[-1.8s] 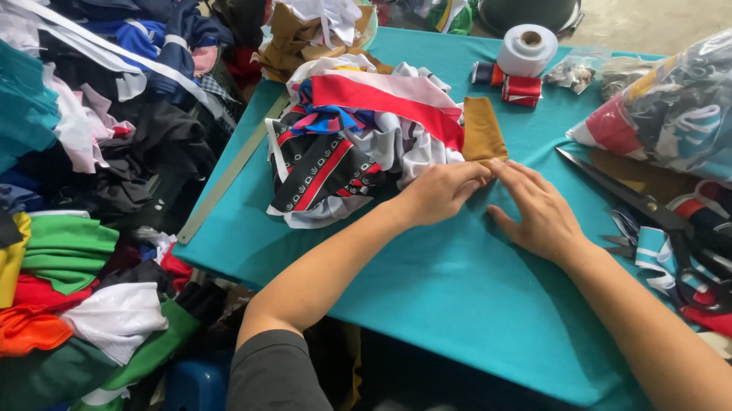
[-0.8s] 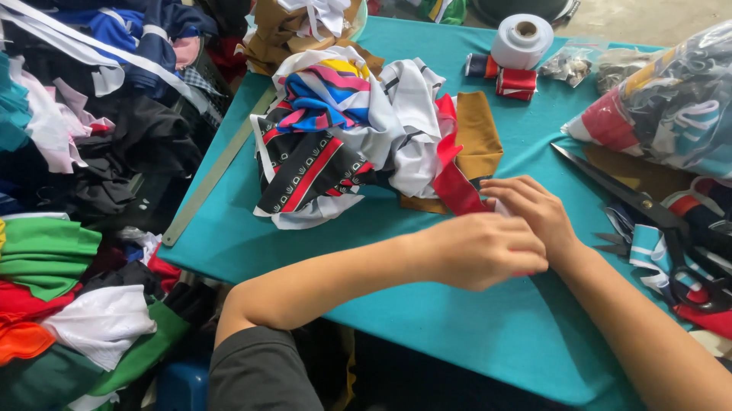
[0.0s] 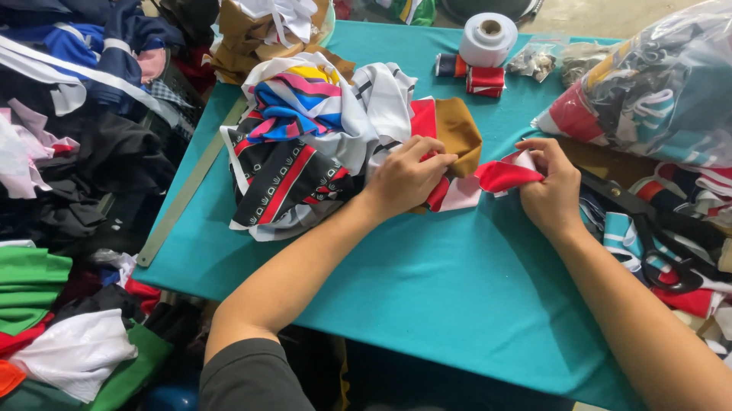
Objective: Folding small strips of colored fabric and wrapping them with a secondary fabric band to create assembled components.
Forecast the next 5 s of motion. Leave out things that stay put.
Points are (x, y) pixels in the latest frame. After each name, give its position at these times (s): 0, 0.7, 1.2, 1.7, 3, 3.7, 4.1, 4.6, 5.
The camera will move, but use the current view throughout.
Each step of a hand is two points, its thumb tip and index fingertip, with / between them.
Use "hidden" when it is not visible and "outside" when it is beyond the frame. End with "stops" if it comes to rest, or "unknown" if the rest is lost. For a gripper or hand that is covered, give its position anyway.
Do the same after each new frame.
red and white fabric strip: (486, 177) (461, 163) (569, 135) (509, 182) (529, 186) (518, 173) (521, 175) (524, 194) (513, 195)
mustard brown fabric strip: (459, 139) (462, 131) (461, 129) (426, 141) (451, 162) (421, 100) (410, 101) (426, 120) (426, 120)
white fabric with black stripes: (385, 112) (385, 112) (385, 112) (391, 104) (399, 107) (386, 101) (369, 104) (383, 128) (383, 128)
left hand: (443, 163)/(452, 161) (477, 202)/(485, 205) (452, 190)/(471, 147) (416, 164)/(418, 147) (408, 158)/(437, 145) (412, 137)/(426, 117) (388, 145)/(398, 122) (487, 228)/(508, 202) (494, 233)/(494, 227)
right hand: (516, 162)/(519, 146) (469, 205)/(466, 206) (604, 144)/(596, 137) (550, 190)/(541, 172) (558, 186)/(544, 171) (531, 194)/(528, 175) (537, 185)/(533, 171) (512, 238)/(493, 226) (500, 247)/(486, 234)

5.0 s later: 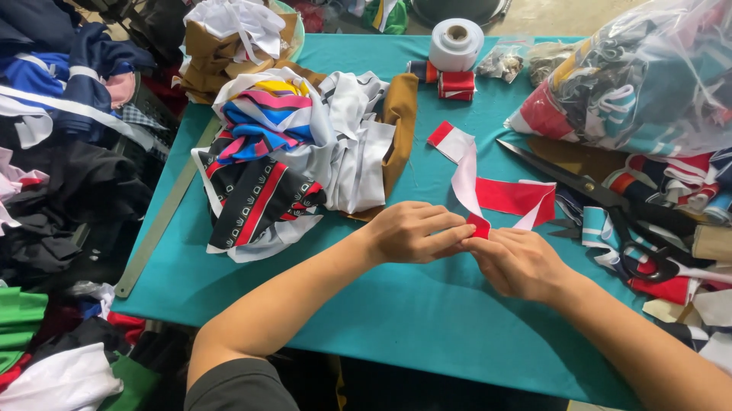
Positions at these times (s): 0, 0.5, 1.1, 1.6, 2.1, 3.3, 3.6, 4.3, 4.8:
red and white fabric strip: (483, 200) (462, 194) (463, 206) (464, 223) (456, 227) (558, 168) (518, 180) (464, 228) (460, 212)
left hand: (469, 238)/(469, 232) (418, 166)/(418, 164) (449, 217)/(449, 214) (439, 209)/(453, 207) (432, 193)/(449, 185) (461, 264)/(450, 254) (469, 268)/(450, 245) (448, 214)/(461, 198) (435, 179)/(439, 209)
right hand: (477, 251)/(462, 239) (485, 223)/(487, 189) (478, 237)/(469, 220) (470, 253)/(461, 216) (465, 247)/(467, 249) (570, 180)/(539, 205) (534, 193)/(516, 163) (469, 250)/(447, 227) (462, 225)/(457, 202)

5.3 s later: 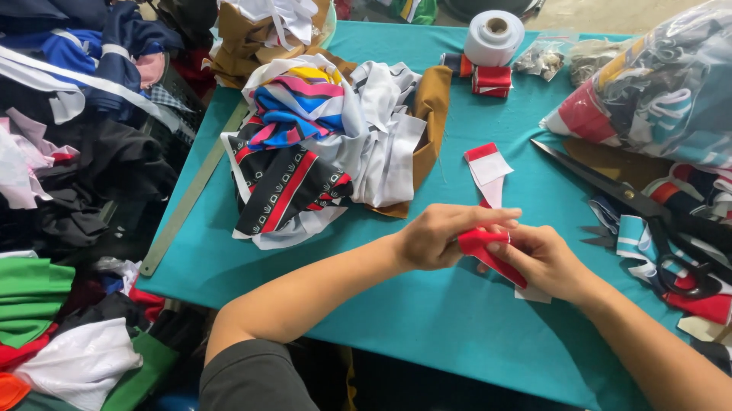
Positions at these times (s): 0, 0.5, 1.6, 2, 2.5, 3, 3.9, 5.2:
red and white fabric strip: (489, 242) (488, 210) (502, 241) (489, 241) (488, 252) (491, 228) (488, 214) (479, 222)
left hand: (488, 240)/(518, 213) (442, 179)/(460, 167) (489, 239)/(483, 238) (458, 219)/(446, 220) (467, 245)/(476, 243) (462, 213)/(475, 190) (470, 203)/(476, 201) (466, 231)/(455, 231)
right hand: (482, 238)/(483, 258) (518, 242)/(499, 229) (505, 251)/(496, 259) (507, 245)/(498, 253) (498, 251)/(490, 258) (514, 238)/(506, 240) (524, 227)/(522, 223) (561, 212)/(557, 191)

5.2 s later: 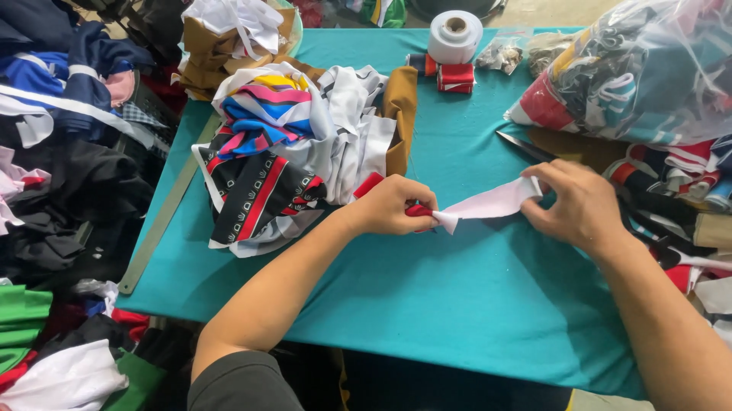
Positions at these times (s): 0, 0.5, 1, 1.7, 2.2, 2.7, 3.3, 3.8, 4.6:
red and white fabric strip: (452, 213) (451, 219) (453, 217) (454, 205) (461, 209) (457, 226) (455, 228) (451, 228) (477, 204)
left hand: (438, 223)/(428, 224) (430, 231)/(424, 228) (431, 231)/(424, 228) (443, 198)/(437, 194) (492, 221)/(486, 204) (511, 194)/(504, 194) (506, 190)/(506, 187) (502, 193)/(498, 187) (496, 197)/(494, 182)
right hand: (529, 199)/(525, 178) (519, 189)/(531, 180) (535, 173)/(549, 171) (504, 191)/(519, 176) (510, 179)/(528, 168) (513, 183)/(512, 177) (513, 176)/(509, 173) (514, 179)/(505, 180) (550, 165)/(544, 166)

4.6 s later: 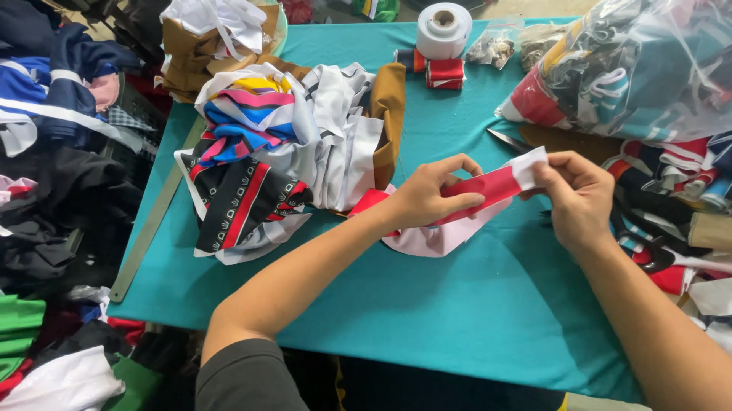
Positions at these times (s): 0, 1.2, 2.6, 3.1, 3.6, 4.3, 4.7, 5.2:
red and white fabric strip: (463, 207) (498, 232) (508, 213) (517, 220) (516, 220) (436, 235) (423, 239) (418, 240)
left hand: (481, 201)/(479, 184) (361, 260)/(377, 251) (363, 243)/(370, 229) (371, 241)/(367, 224) (377, 245)/(385, 223) (370, 229)/(368, 228) (375, 219)/(374, 219) (378, 235)/(373, 232)
right hand: (537, 166)/(532, 166) (669, 196)/(671, 199) (648, 180)/(657, 172) (676, 185)/(673, 177) (666, 178)/(668, 177) (474, 205)/(469, 209) (384, 239)/(382, 237) (442, 238)/(435, 209)

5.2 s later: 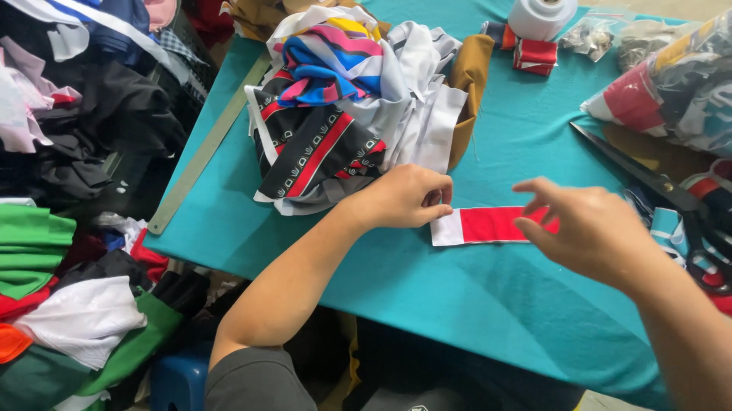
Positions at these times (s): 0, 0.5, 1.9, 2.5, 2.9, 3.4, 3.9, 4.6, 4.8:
red and white fabric strip: (492, 225) (505, 224) (511, 223) (524, 219) (505, 224) (466, 236) (487, 231) (481, 230) (478, 233)
left hand: (449, 213)/(443, 208) (438, 219)/(440, 212) (444, 231)/(462, 218) (460, 228)/(466, 227) (461, 221)/(464, 226) (456, 205)/(460, 204) (455, 239)/(468, 223) (443, 227)/(451, 235) (468, 225)/(487, 201)
right hand: (523, 226)/(516, 195) (553, 224)/(549, 200) (572, 211)/(573, 205) (588, 198)/(587, 198) (545, 203)/(542, 204) (469, 230)/(463, 222) (519, 213)/(523, 217) (509, 219)/(519, 219) (499, 220)/(507, 217)

